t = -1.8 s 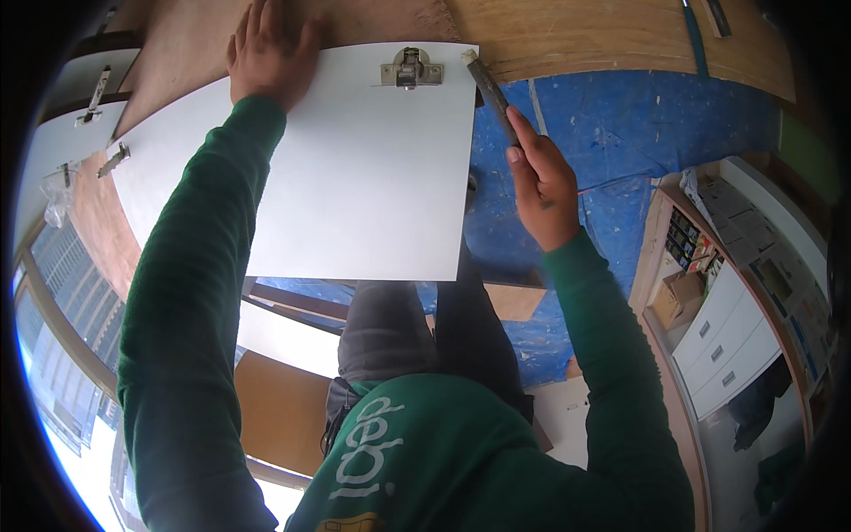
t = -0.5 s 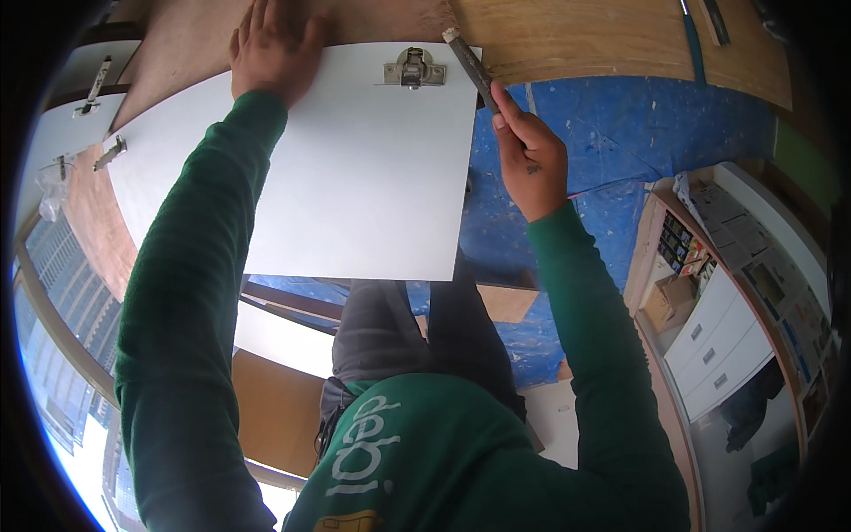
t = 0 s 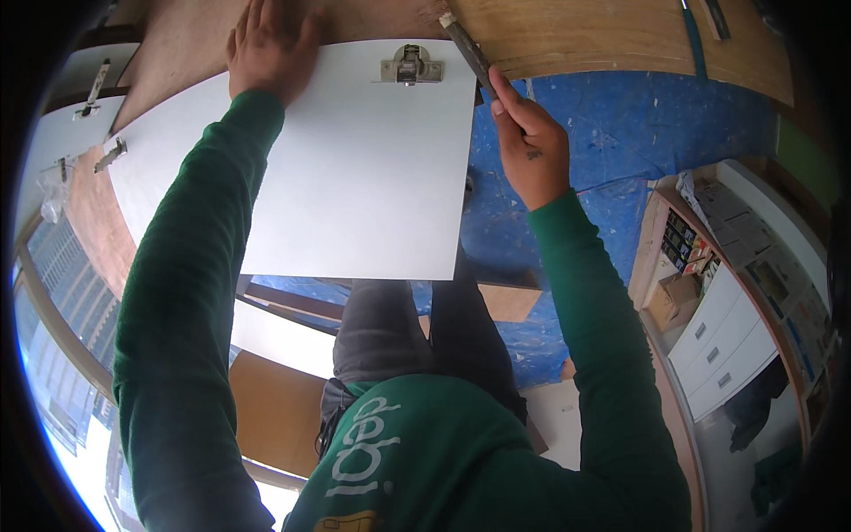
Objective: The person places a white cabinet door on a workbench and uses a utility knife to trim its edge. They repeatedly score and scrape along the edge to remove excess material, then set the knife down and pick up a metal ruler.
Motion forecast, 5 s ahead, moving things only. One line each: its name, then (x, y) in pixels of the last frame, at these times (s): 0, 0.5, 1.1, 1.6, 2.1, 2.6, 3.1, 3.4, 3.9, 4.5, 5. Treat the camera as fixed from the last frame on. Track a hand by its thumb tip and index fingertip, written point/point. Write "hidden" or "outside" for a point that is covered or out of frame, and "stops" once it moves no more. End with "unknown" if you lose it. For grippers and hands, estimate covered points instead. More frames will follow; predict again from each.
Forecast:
metal file with black handle: (488, 84) (488, 85) (488, 104) (488, 68) (486, 55) (518, 84) (523, 144) (499, 189) (493, 176) (480, 119) (484, 129)
right hand: (493, 116)/(490, 77) (500, 120)/(494, 84) (493, 118)/(489, 82) (493, 89)/(488, 54) (498, 79)/(497, 41) (465, 92)/(527, 49) (516, 165)/(516, 143) (501, 207)/(500, 172) (502, 190)/(494, 159) (491, 148)/(485, 112) (494, 156)/(488, 121)

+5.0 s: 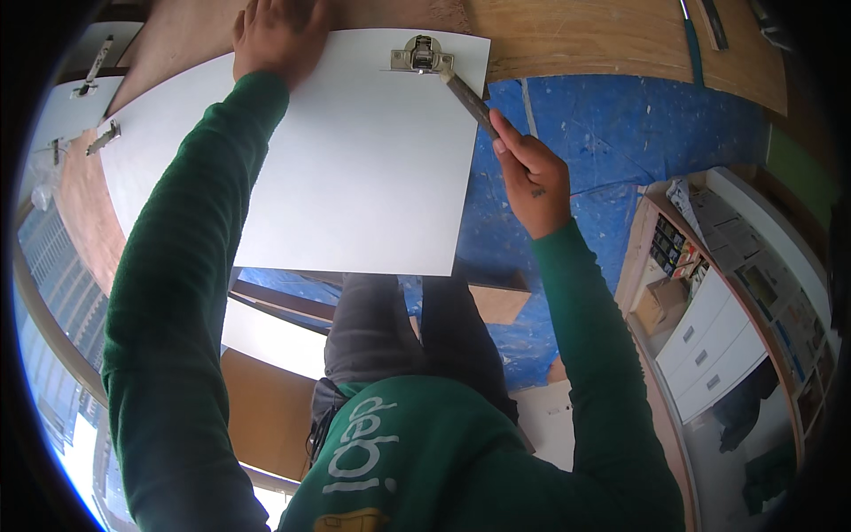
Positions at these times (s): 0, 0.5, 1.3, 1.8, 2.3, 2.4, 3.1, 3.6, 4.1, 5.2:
metal file with black handle: (489, 125) (495, 162) (489, 178) (487, 122) (490, 108) (490, 167) (486, 123) (526, 54) (521, 156) (496, 136)
right hand: (497, 153)/(494, 117) (500, 168)/(498, 136) (496, 183)/(495, 152) (493, 147)/(493, 113) (492, 143)/(495, 106) (493, 173)/(495, 138) (493, 153)/(493, 118) (500, 54)/(532, 23) (485, 158)/(528, 120) (498, 160)/(503, 123)

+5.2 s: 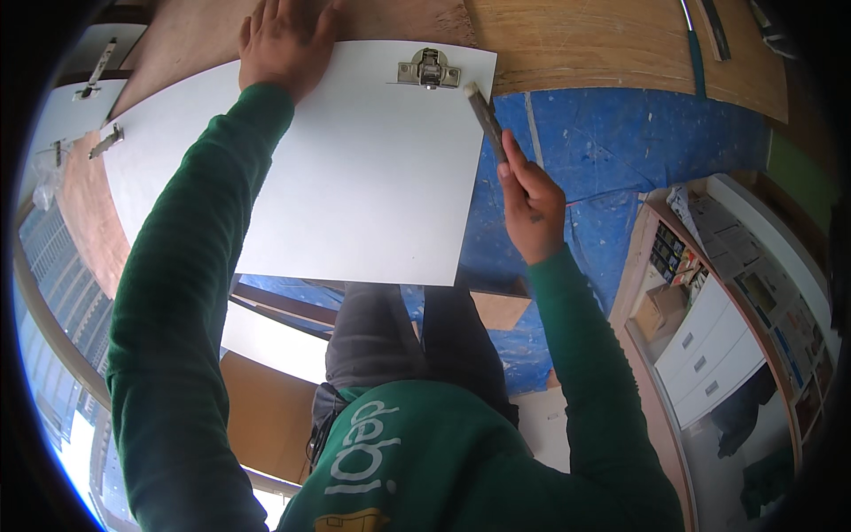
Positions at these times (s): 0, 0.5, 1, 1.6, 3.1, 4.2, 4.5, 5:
metal file with black handle: (499, 149) (504, 174) (505, 127) (510, 161) (493, 198) (494, 162) (487, 123) (487, 136)
right hand: (501, 172)/(506, 136) (504, 181)/(507, 146) (505, 145)/(511, 109) (468, 178)/(522, 135) (491, 200)/(500, 220) (492, 175)/(504, 198) (490, 144)/(500, 171) (487, 154)/(497, 181)

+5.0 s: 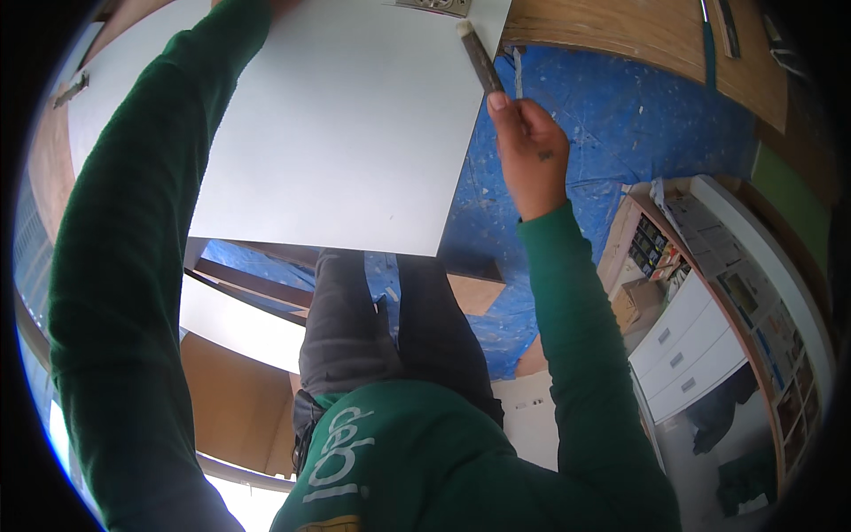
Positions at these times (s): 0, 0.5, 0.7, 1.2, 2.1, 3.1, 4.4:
metal file with black handle: (492, 86) (494, 118) (509, 54) (512, 41) (480, 220) (474, 129) (490, 94)
right hand: (491, 104)/(497, 139) (497, 120)/(500, 156) (504, 79)/(509, 118) (510, 66)/(517, 103) (480, 223)/(484, 240) (474, 153)/(480, 181) (492, 123)/(489, 152)

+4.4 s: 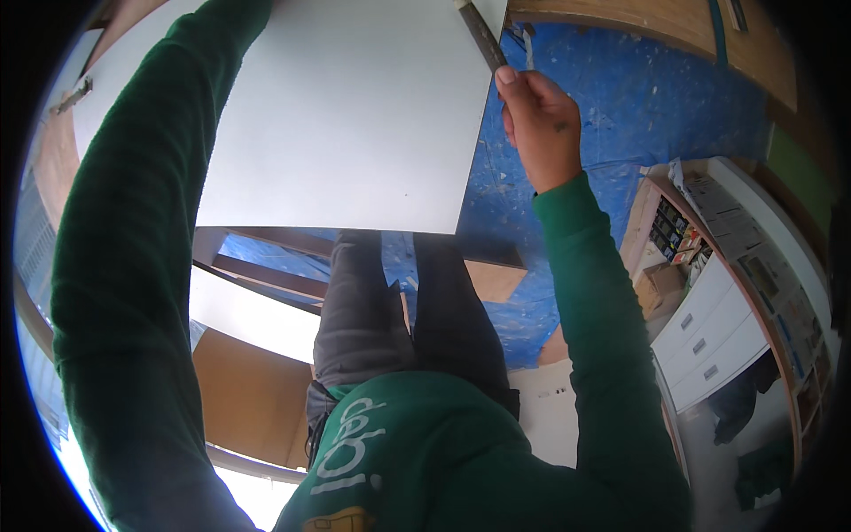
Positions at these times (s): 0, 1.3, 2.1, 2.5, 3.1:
metal file with black handle: (497, 63) (470, 143) (469, 143) (476, 142) (479, 163)
right hand: (501, 90)/(501, 121) (470, 163)/(483, 183) (475, 160)/(487, 181) stops

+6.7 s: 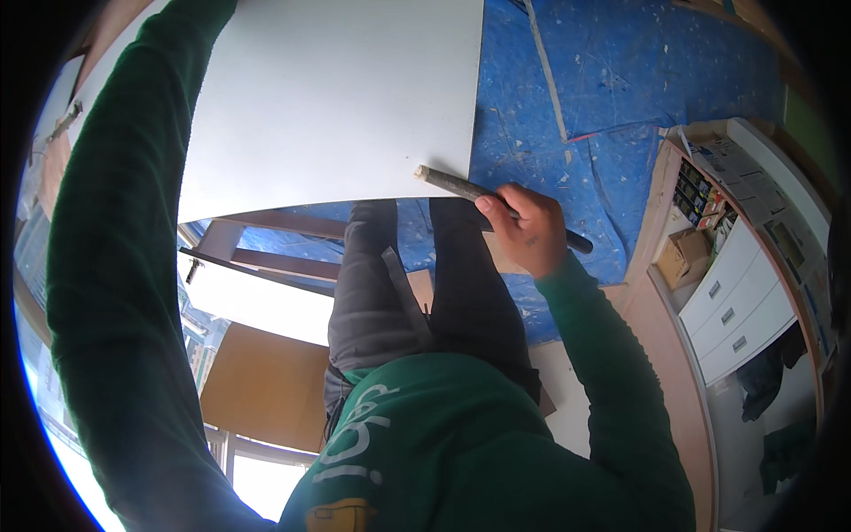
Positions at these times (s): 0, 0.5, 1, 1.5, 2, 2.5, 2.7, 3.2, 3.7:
metal file with black handle: (481, 196) (462, 144) (477, 146) (486, 197) (488, 187) (470, 104) (543, 0) outside hidden
right hand: (477, 195)/(503, 210) (465, 157)/(488, 174) (473, 162)/(499, 179) (482, 190)/(504, 205) (479, 174)/(505, 193) (476, 118)/(497, 138) (531, 17)/(532, 43) unknown

